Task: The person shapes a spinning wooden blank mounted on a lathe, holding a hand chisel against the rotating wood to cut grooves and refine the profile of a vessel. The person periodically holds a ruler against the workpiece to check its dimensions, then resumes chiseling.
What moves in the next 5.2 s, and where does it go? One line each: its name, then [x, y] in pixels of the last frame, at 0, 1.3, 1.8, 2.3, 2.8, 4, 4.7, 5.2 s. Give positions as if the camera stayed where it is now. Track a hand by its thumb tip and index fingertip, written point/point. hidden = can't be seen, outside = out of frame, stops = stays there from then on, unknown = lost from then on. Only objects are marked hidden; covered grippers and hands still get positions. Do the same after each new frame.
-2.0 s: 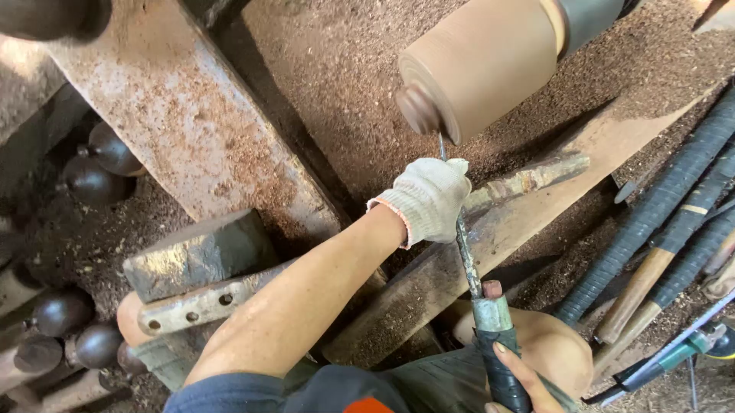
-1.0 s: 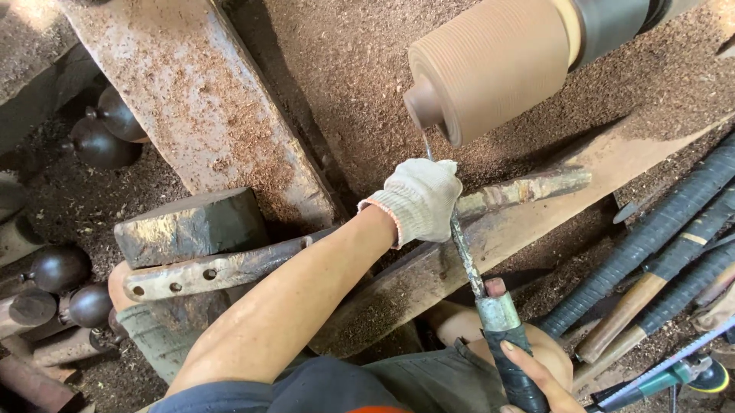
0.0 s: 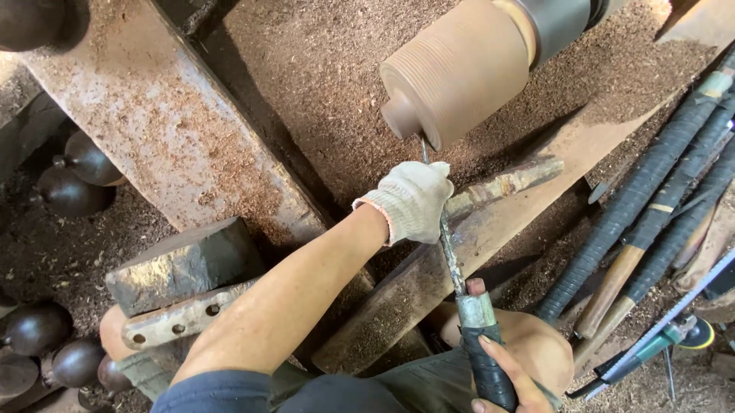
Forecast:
long chisel with black-wrapped handle: [474, 310] [493, 296] [498, 296] [481, 303] [475, 309] [496, 293] [488, 297] [477, 304]
right hand: [474, 400]/[487, 346] [510, 382]/[511, 328] [516, 381]/[518, 322] [492, 390]/[497, 336] [476, 399]/[487, 347] [513, 378]/[514, 321] [505, 387]/[504, 331] [484, 397]/[491, 344]

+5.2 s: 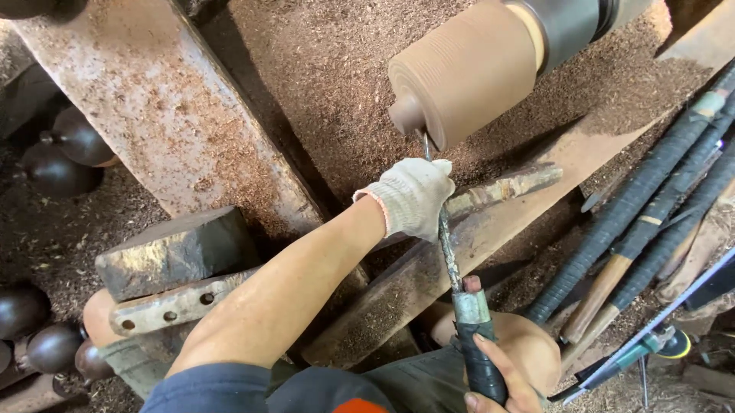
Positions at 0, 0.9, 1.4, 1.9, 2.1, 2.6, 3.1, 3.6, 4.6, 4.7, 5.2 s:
long chisel with black-wrapped handle: [470, 306] [487, 295] [495, 288] [491, 329] [491, 338] [506, 321] [500, 310] [493, 302] [481, 308] [478, 309] [472, 309]
left hand: [427, 235]/[426, 205] [436, 228]/[429, 200] [440, 233]/[431, 199] [420, 128]/[400, 85] [417, 127]/[388, 87] [448, 196]/[470, 162] [462, 174]/[451, 177] [453, 192]/[446, 177] [452, 191]/[446, 177] [450, 195]/[446, 177] [446, 200]/[445, 179]
right hand: [472, 400]/[482, 348] [504, 380]/[506, 329] [517, 376]/[514, 318] unknown

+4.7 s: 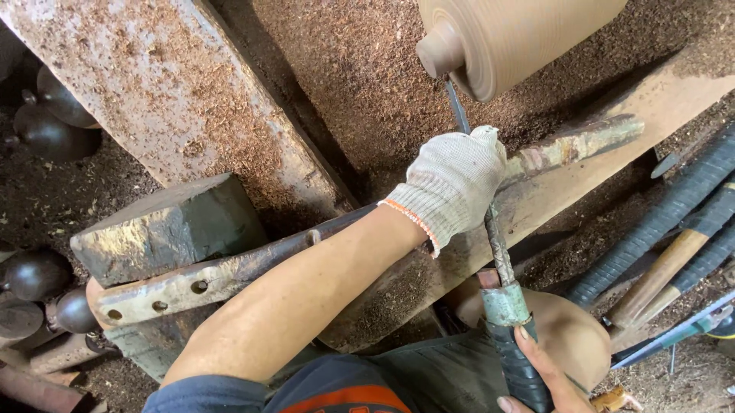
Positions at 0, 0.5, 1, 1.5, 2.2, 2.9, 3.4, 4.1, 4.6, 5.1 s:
long chisel with black-wrapped handle: [504, 304] [498, 303] [515, 300] [522, 297] [502, 302] [513, 298] [500, 299] [517, 296] [524, 296] [512, 296]
right hand: [504, 399]/[520, 334] [495, 396]/[514, 338] [521, 388]/[533, 330] [533, 382]/[540, 324] [505, 397]/[518, 338] [519, 391]/[526, 334] [501, 393]/[515, 336] [527, 386]/[532, 331] [533, 379]/[536, 326] [516, 389]/[525, 336]

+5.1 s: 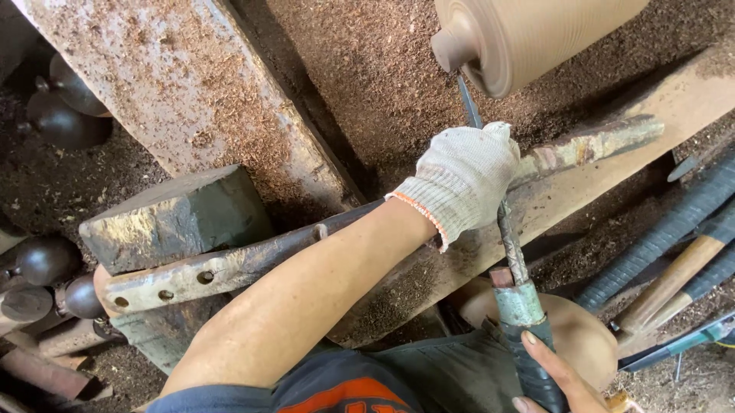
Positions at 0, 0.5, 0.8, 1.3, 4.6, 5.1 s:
long chisel with black-wrapped handle: [519, 304] [521, 311] [523, 295] [526, 265] hidden hidden
long bluish metal ruler: [701, 333] [701, 333] [701, 333] [701, 333] outside [508, 15]
left hand: [491, 180]/[494, 153] [507, 188]/[532, 147] [452, 55]/[433, 2] [441, 53]/[429, 11] [471, 72]/[477, 39] [473, 85]/[475, 53]
right hand: [519, 399]/[532, 345] outside/[549, 362] unknown

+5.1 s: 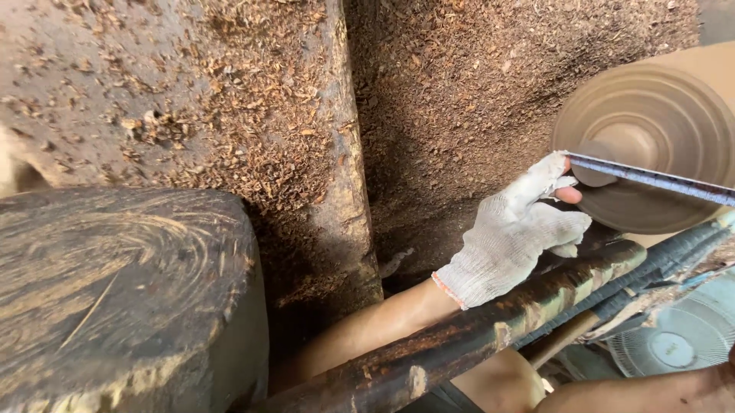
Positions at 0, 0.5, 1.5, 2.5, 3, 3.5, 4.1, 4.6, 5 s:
long chisel with black-wrapped handle: hidden hidden [423, 386] outside outside [529, 411] [524, 402] [520, 397] [521, 410]
long bluish metal ruler: [683, 186] [631, 274] [583, 355] stops
left hand: [575, 223]/[566, 164] outside outside/[695, 118] outside outside [578, 307]/[592, 262] [580, 316]/[591, 272] [577, 324]/[579, 284] [580, 317]/[586, 281]

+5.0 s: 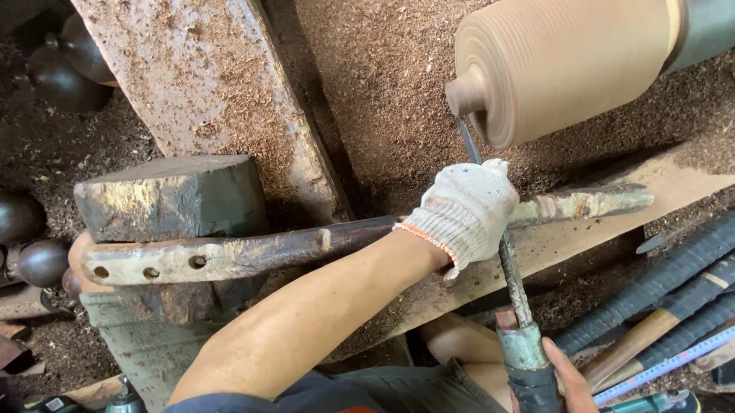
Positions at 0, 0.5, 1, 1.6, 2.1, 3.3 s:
left hand: [489, 230]/[488, 206] [490, 224]/[496, 192] [488, 237]/[489, 207] stops

